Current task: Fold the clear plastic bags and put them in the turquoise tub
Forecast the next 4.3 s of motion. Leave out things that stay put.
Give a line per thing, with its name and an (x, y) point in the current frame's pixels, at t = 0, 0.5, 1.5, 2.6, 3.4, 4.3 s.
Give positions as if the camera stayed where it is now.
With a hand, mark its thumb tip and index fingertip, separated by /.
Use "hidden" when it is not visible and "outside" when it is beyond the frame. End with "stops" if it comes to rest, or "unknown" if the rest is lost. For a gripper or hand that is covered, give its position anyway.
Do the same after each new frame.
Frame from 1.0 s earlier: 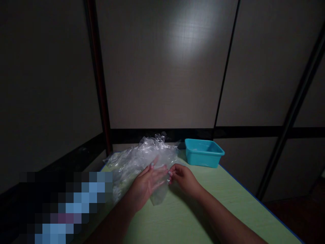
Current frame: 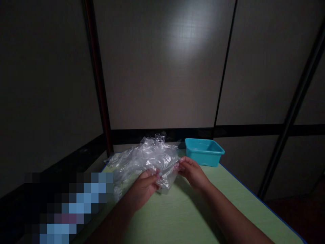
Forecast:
clear plastic bag: (166, 176) (167, 170) (166, 180) (166, 183) (167, 196) (168, 194)
left hand: (160, 174)/(163, 170) (157, 168)/(156, 162) (151, 163)/(151, 165) (154, 168)/(152, 170) (153, 165)/(155, 174) (158, 173)/(154, 177)
right hand: (179, 160)/(181, 164) (187, 153)/(186, 159) (176, 164)/(179, 169) (174, 168)/(176, 172) (172, 171)/(175, 177) (172, 173)/(171, 173)

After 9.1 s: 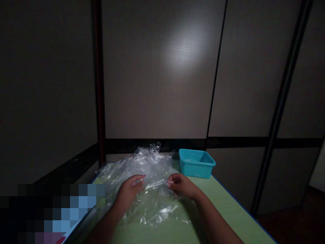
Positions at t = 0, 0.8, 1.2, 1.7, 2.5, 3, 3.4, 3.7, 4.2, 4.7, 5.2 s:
clear plastic bag: (155, 202) (162, 205) (160, 205) (159, 206) (159, 207) (161, 213) (162, 212) (160, 209) (161, 211) (163, 213) (162, 214)
left hand: (145, 180)/(146, 177) (159, 230)/(161, 195) (157, 211)/(158, 191) (155, 207)/(157, 190) (159, 223)/(159, 191) (164, 235)/(165, 197) (163, 234)/(166, 202) (162, 223)/(165, 196) (159, 215)/(164, 197) (161, 227)/(163, 197) (162, 227)/(164, 197)
right hand: (166, 184)/(166, 184) (171, 173)/(171, 172) (171, 183)/(171, 180) (170, 178)/(173, 189) (177, 186)/(178, 182) (177, 188)/(178, 184) (176, 184)/(176, 180) (174, 178)/(175, 174) (193, 232)/(188, 239) (177, 229)/(169, 213) (178, 229)/(173, 213)

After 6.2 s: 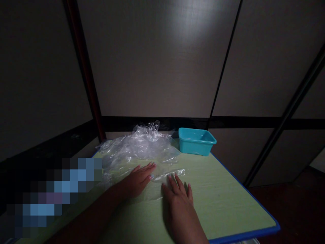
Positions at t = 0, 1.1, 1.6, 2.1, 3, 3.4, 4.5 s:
clear plastic bag: (156, 184) (159, 181) (157, 178) (156, 180) (155, 177) (156, 179) (159, 186)
left hand: (150, 177)/(157, 167) (155, 185)/(164, 171) (153, 175)/(159, 167) (154, 178)/(162, 171) (156, 181)/(158, 165) (155, 183)/(157, 165) (157, 207)/(159, 169)
right hand: (170, 201)/(161, 184) (177, 185)/(183, 165) (162, 199)/(156, 183) (155, 203)/(160, 175) (177, 196)/(176, 178) (157, 215)/(159, 187) (168, 208)/(170, 191)

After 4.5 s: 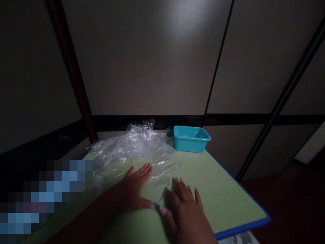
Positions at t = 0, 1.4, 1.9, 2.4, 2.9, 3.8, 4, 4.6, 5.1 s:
left hand: (151, 208)/(153, 169) (151, 190)/(153, 167) (149, 194)/(152, 170) (149, 200)/(152, 167) (155, 217)/(165, 191) (156, 213)/(166, 201) (155, 199)/(162, 182) (152, 191)/(155, 167) (152, 216)/(157, 172)
right hand: (162, 209)/(165, 191) (143, 210)/(156, 181) (162, 201)/(170, 179) (173, 217)/(174, 192) (189, 229)/(178, 217) (170, 207)/(164, 189) (173, 203)/(163, 181) (174, 217)/(167, 190) (156, 230)/(163, 194)

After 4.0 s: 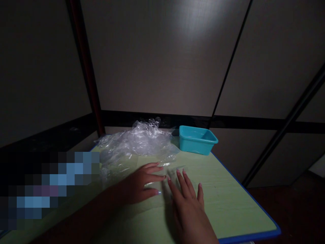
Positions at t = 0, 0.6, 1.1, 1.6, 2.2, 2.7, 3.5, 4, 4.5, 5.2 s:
clear plastic bag: (155, 188) (156, 188) (156, 187) (156, 186) (153, 191) (154, 196) (150, 194) (150, 207) (149, 211) (146, 212)
left hand: (158, 196)/(166, 181) (156, 188)/(160, 164) (154, 213)/(161, 170) (149, 166)/(149, 154) (153, 184)/(155, 159) (152, 173)/(154, 160) (151, 173)/(155, 168) (156, 190)/(163, 170) (153, 176)/(159, 164) (151, 165)/(158, 168)
right hand: (176, 202)/(167, 180) (176, 217)/(170, 189) (158, 227)/(166, 192) (150, 217)/(158, 185) (170, 242)/(168, 200) outside/(167, 222) (168, 243)/(167, 207) outside/(165, 223) outside/(163, 243) (165, 238)/(158, 227)

